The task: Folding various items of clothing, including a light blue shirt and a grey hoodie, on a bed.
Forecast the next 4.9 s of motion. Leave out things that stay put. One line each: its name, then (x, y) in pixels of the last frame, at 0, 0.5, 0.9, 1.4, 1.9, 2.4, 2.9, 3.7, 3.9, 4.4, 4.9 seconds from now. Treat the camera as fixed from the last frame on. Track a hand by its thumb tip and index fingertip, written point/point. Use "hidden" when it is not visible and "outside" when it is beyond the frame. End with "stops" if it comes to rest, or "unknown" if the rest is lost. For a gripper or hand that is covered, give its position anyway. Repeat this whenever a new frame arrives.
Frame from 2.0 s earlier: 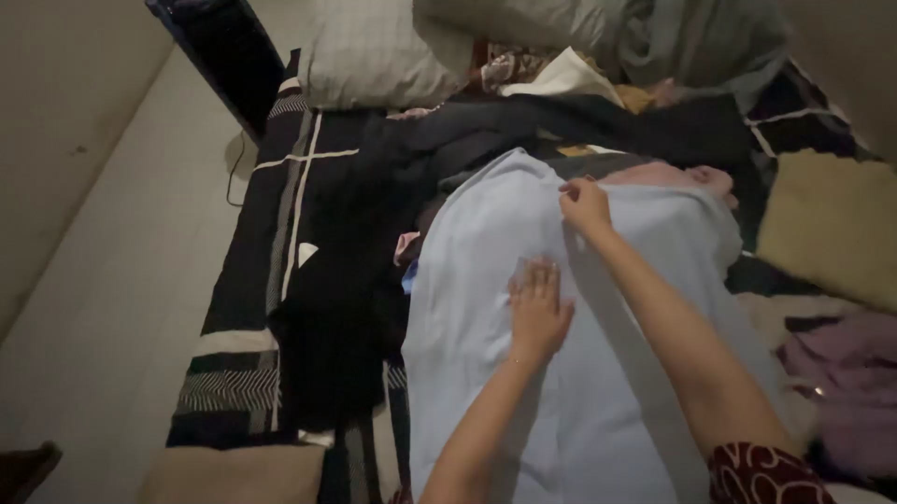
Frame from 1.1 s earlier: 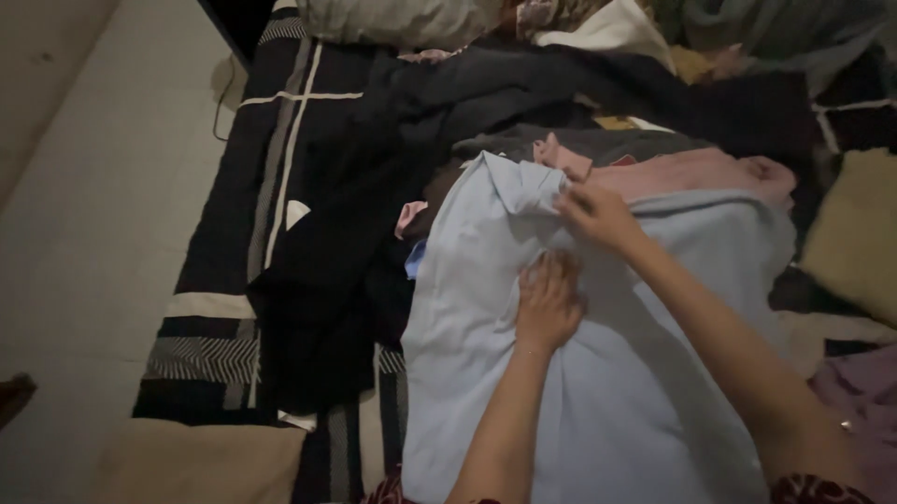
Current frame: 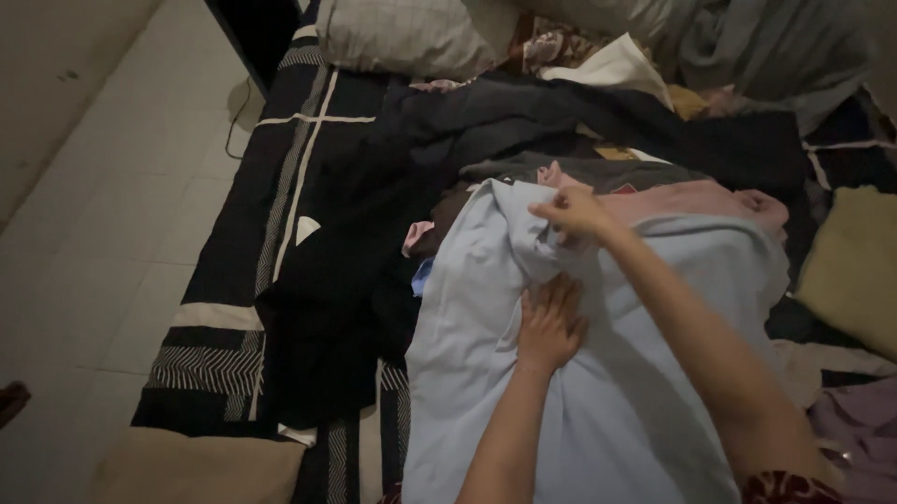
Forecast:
light blue shirt: (596, 357) (601, 347) (592, 366) (600, 403) (607, 382) (615, 403) (592, 360) (601, 363) (604, 370) (604, 375) (580, 376)
left hand: (584, 320)/(576, 282) (584, 320)/(576, 281) (583, 324)/(574, 281) (505, 287)/(545, 307) (558, 376)/(554, 364) (540, 349)/(530, 335) (516, 385)/(507, 366) (500, 199)/(489, 202) (488, 176)/(479, 182) (500, 231)/(479, 213) (508, 294)/(498, 291)
right hand: (532, 210)/(554, 213) (548, 160)/(557, 159) (584, 153)/(596, 166) (601, 363)/(597, 329) (576, 448)/(580, 436) (564, 412)/(561, 388) (552, 407)/(558, 407) (586, 228)/(593, 237) (601, 215)/(602, 219) (597, 268)/(627, 260) (549, 379)/(560, 370)

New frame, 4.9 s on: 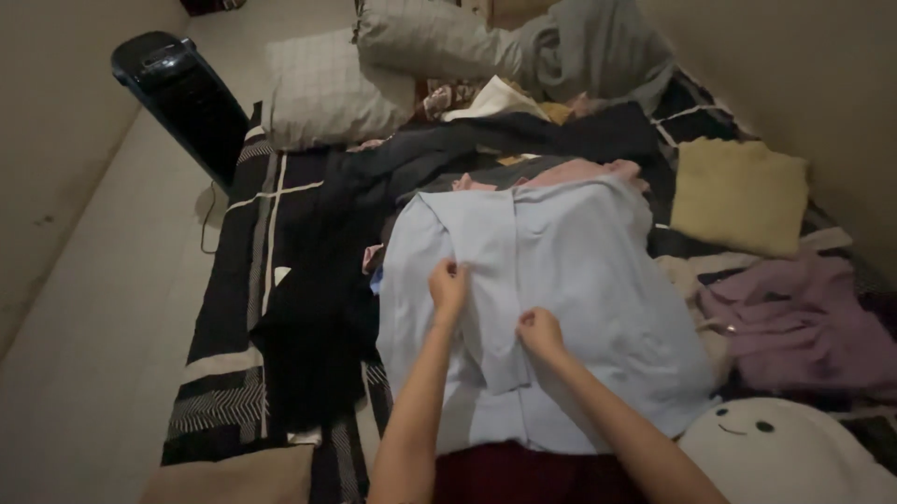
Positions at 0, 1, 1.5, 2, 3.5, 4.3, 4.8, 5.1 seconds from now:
light blue shirt: (540, 315) (543, 323) (541, 311) (534, 310) (534, 299) (535, 269) (534, 278) (537, 276)
left hand: (466, 263)/(458, 265) (461, 333)/(444, 310) (505, 372)/(499, 342) (496, 371)/(493, 376) (457, 416)/(469, 398) (401, 283)/(397, 276) (405, 271)/(401, 271) (407, 259)/(402, 258)
right hand: (517, 326)/(525, 318) (509, 391)/(511, 384) (521, 392)/(520, 381) (517, 400)/(517, 395) (634, 389)/(625, 371) (719, 267)/(717, 265) (685, 263)/(687, 261) (687, 258)/(690, 254)

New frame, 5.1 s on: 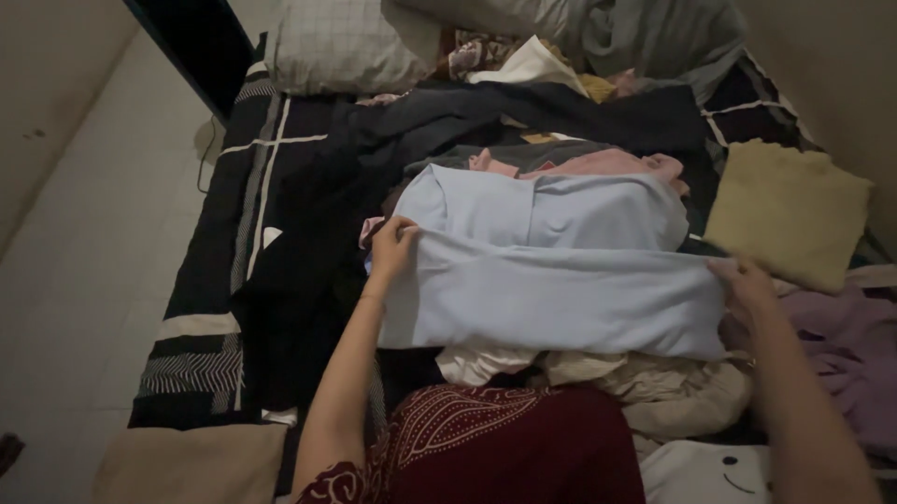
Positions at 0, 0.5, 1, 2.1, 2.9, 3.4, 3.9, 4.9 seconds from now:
light blue shirt: (549, 262) (546, 255) (543, 252) (544, 246) (561, 257) (543, 279) stops
left hand: (416, 228)/(412, 226) (388, 275)/(374, 274) (380, 308)/(373, 314) (480, 205)/(481, 183) (448, 200)/(460, 174) (439, 311)/(450, 292) (435, 300)/(433, 286) (377, 216)/(378, 239)
right hand: (710, 262)/(712, 258) (702, 285)/(701, 294) (705, 283)/(724, 289) (667, 194)/(670, 179) (718, 203)/(721, 191) (710, 305)/(696, 283) (689, 317)/(689, 291) (677, 259)/(693, 233)

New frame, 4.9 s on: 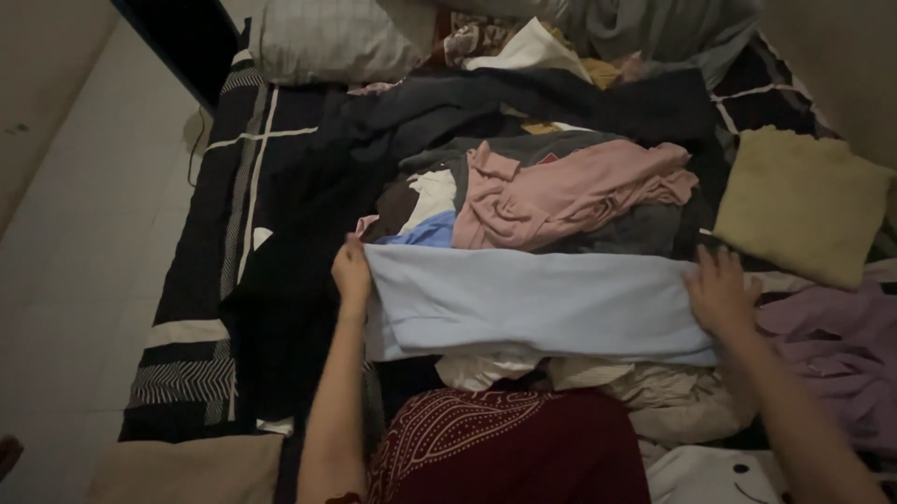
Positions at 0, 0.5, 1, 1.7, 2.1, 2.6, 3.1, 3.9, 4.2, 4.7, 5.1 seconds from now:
light blue shirt: (540, 304) (550, 304) (541, 301) (525, 289) (459, 278) (450, 287) (431, 295) (488, 319) (542, 317) (746, 270) (820, 178)
left hand: (364, 233)/(366, 256) (514, 316)/(510, 278) (478, 292)/(461, 255) (573, 301)/(569, 262) (421, 242)/(443, 233) (399, 280)/(392, 260) (430, 277)/(410, 269) (402, 262)/(439, 245) (484, 279)/(506, 266) (697, 236)/(703, 197) (760, 234)/(764, 190)
right hand: (686, 274)/(704, 246) (621, 302)/(625, 265) (706, 296)/(738, 293) (684, 261)/(701, 248) (486, 251)/(487, 243) (531, 282)/(550, 271) (488, 289)/(493, 265) (577, 246)/(525, 242) (607, 262)/(585, 255) (819, 234)/(782, 232) (806, 197)/(838, 174)

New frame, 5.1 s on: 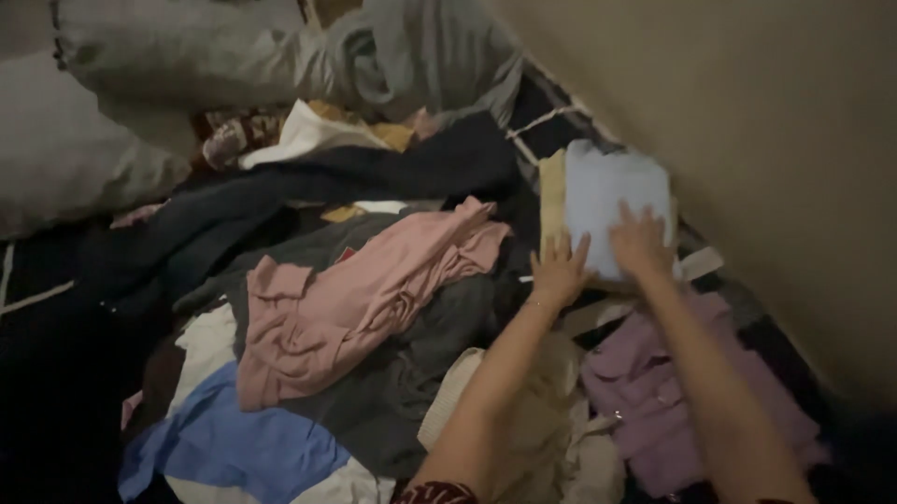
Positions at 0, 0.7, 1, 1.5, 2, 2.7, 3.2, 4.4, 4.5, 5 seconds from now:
light blue shirt: (617, 210) (630, 195) (623, 216) stops
grey hoodie with red print: (413, 364) (413, 364) (413, 364) (413, 364) (413, 364) outside outside (315, 303) (320, 308) (332, 305)
pink top: (362, 301) (362, 301) (362, 301) (362, 301) (362, 301) (362, 301) (362, 301) (412, 324) (415, 332) (423, 331)
left hand: (593, 267)/(581, 227) (567, 292)/(579, 254) (379, 356)/(355, 328) (349, 448)/(327, 407) outside/(329, 466) outside outside (284, 412)/(274, 352) (292, 422)/(286, 358) (312, 410)/(295, 364)
right hand: (615, 224)/(632, 197) (605, 226)/(619, 200) (544, 271)/(562, 247) (404, 425)/(396, 387) (413, 427)/(420, 390) outside outside (317, 375)/(299, 329) (325, 384)/(304, 345) (326, 391)/(313, 359)

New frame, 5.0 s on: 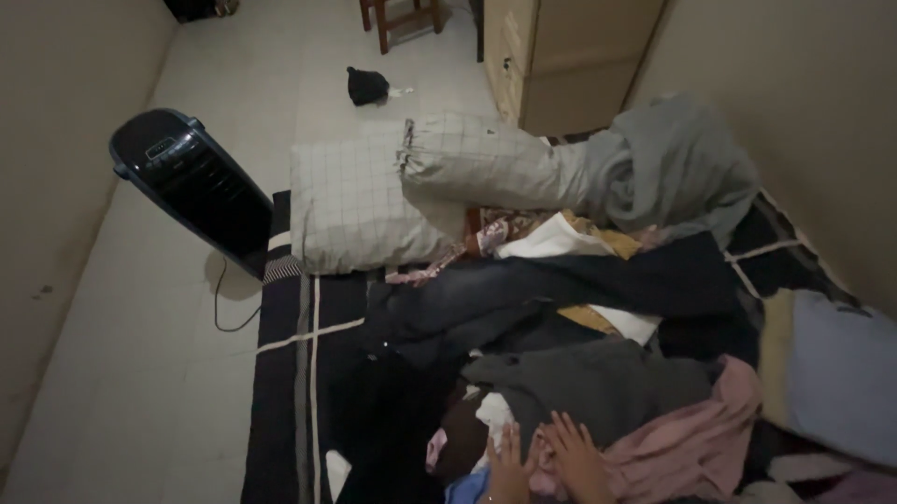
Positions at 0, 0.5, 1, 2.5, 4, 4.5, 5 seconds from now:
grey hoodie with red print: (589, 392) (584, 429) outside (565, 497) outside (521, 456) (520, 466)
pink top: (673, 441) (661, 459) outside outside stops
left hand: (545, 467)/(541, 428) (530, 491)/(527, 451) outside outside outside (483, 480)/(433, 445) outside
right hand: (550, 452)/(542, 421) (541, 484)/(545, 437) outside outside/(650, 476) outside (656, 423)/(686, 388) (689, 489)/(696, 487)

